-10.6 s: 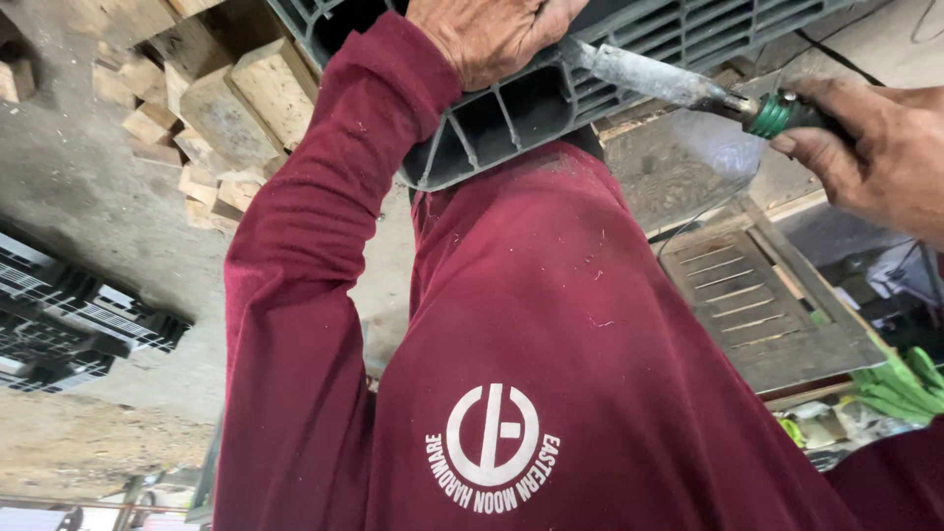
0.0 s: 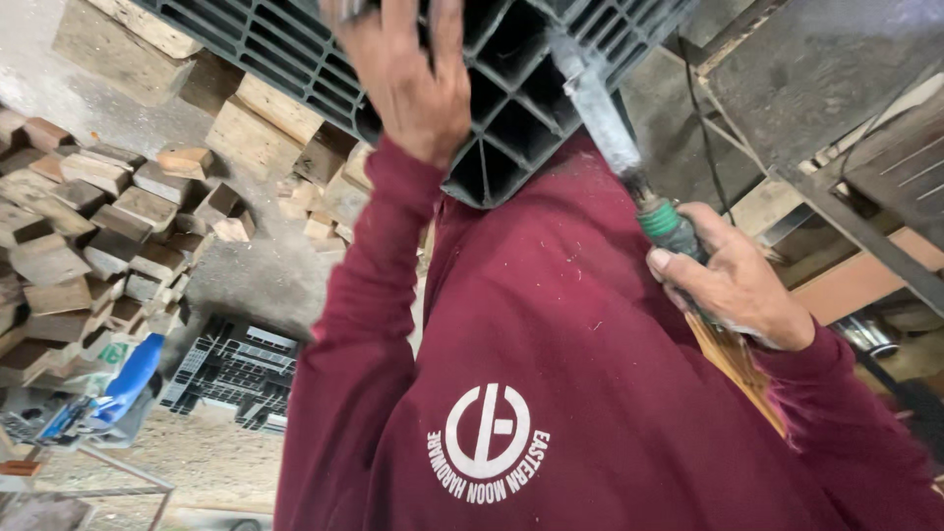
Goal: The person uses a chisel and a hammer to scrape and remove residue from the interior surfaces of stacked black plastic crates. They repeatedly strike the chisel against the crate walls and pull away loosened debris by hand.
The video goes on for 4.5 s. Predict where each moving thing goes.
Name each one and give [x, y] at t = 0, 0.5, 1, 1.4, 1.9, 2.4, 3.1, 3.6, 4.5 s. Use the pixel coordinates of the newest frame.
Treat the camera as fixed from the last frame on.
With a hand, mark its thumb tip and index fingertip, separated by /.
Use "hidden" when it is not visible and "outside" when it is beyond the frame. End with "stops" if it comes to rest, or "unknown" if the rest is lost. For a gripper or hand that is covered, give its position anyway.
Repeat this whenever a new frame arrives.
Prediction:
green-handled soldering iron with chisel tip: [637, 184] [634, 167] [635, 164] [652, 171] [652, 132] outside outside outside [827, 33]
left hand: [449, 17]/outside [447, 69]/[427, 27] [455, 70]/[439, 31] [462, 70]/[456, 43] [467, 77]/[459, 63] outside outside outside outside
right hand: [658, 258]/[652, 228] [669, 225]/[644, 212] [669, 223]/[641, 215] [680, 235]/[654, 222] [680, 224]/[654, 190] [890, 49]/[896, 13] [936, 26]/outside [925, 59]/[939, 7] [864, 96]/[848, 73]

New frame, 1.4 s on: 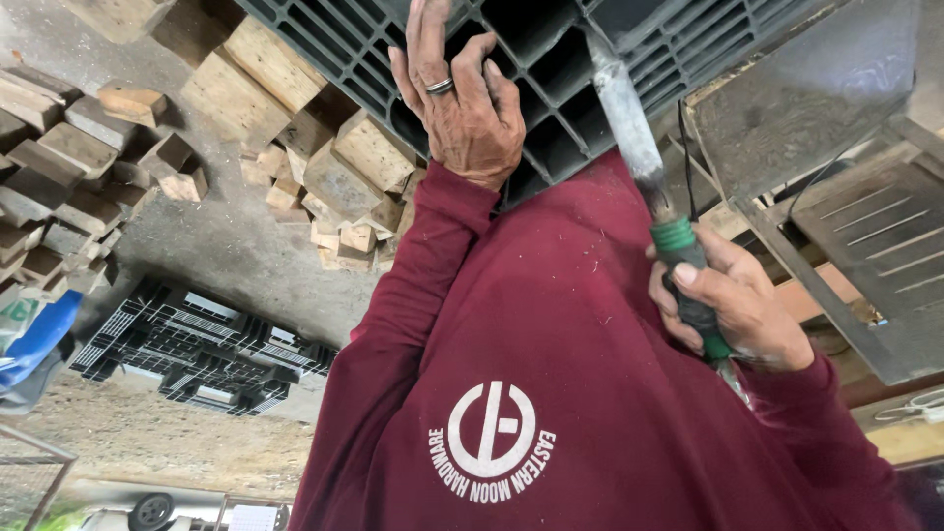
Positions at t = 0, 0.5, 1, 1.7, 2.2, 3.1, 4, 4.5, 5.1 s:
green-handled soldering iron with chisel tip: [658, 199] [671, 164] outside [914, 27] [872, 65] [825, 98] outside outside outside
left hand: [485, 66]/[486, 39] [488, 75]/[484, 59] outside outside outside [668, 11]/outside [676, 4]/outside outside outside
right hand: [677, 264]/[650, 248] [687, 256]/[661, 219] [881, 123]/[888, 92] [911, 109]/[935, 78] [897, 136]/[913, 92] [849, 161]/[836, 137] outside outside outside

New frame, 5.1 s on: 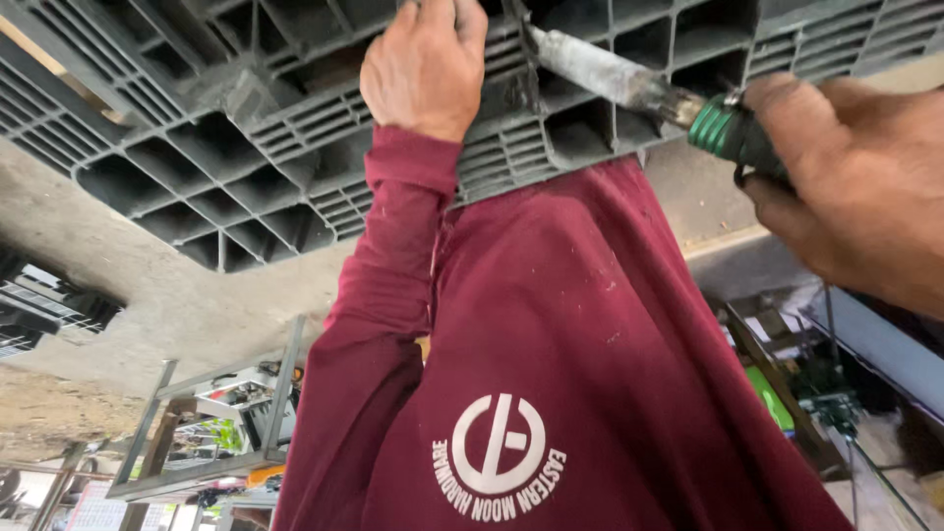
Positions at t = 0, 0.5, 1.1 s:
left hand: outside/[445, 18] outside/[471, 22] [459, 5]/[441, 20]
right hand: [753, 187]/[756, 103] [772, 187]/[773, 102] [761, 179]/[769, 88]

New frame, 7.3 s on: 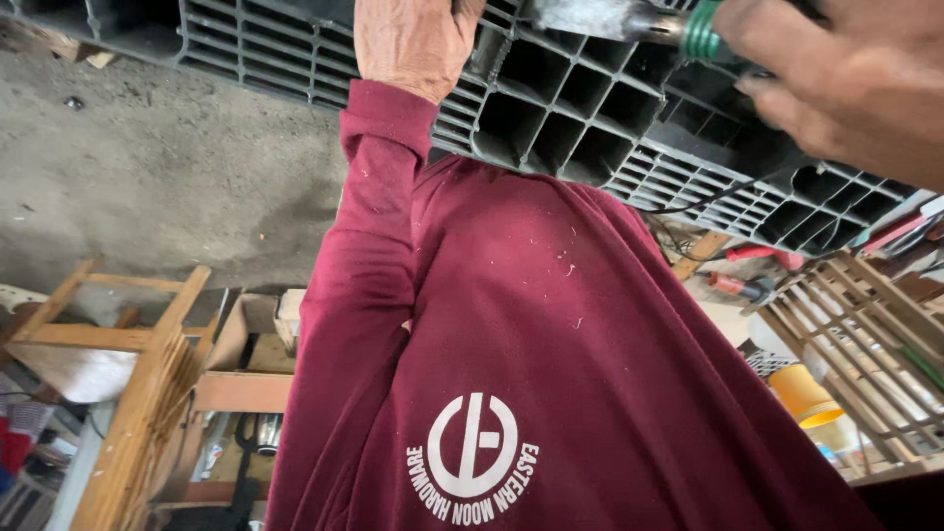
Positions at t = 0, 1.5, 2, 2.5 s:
green-handled soldering iron with chisel tip: [659, 27] [682, 25] hidden hidden
right hand: [753, 82]/[730, 18] [796, 62]/[805, 50] unknown

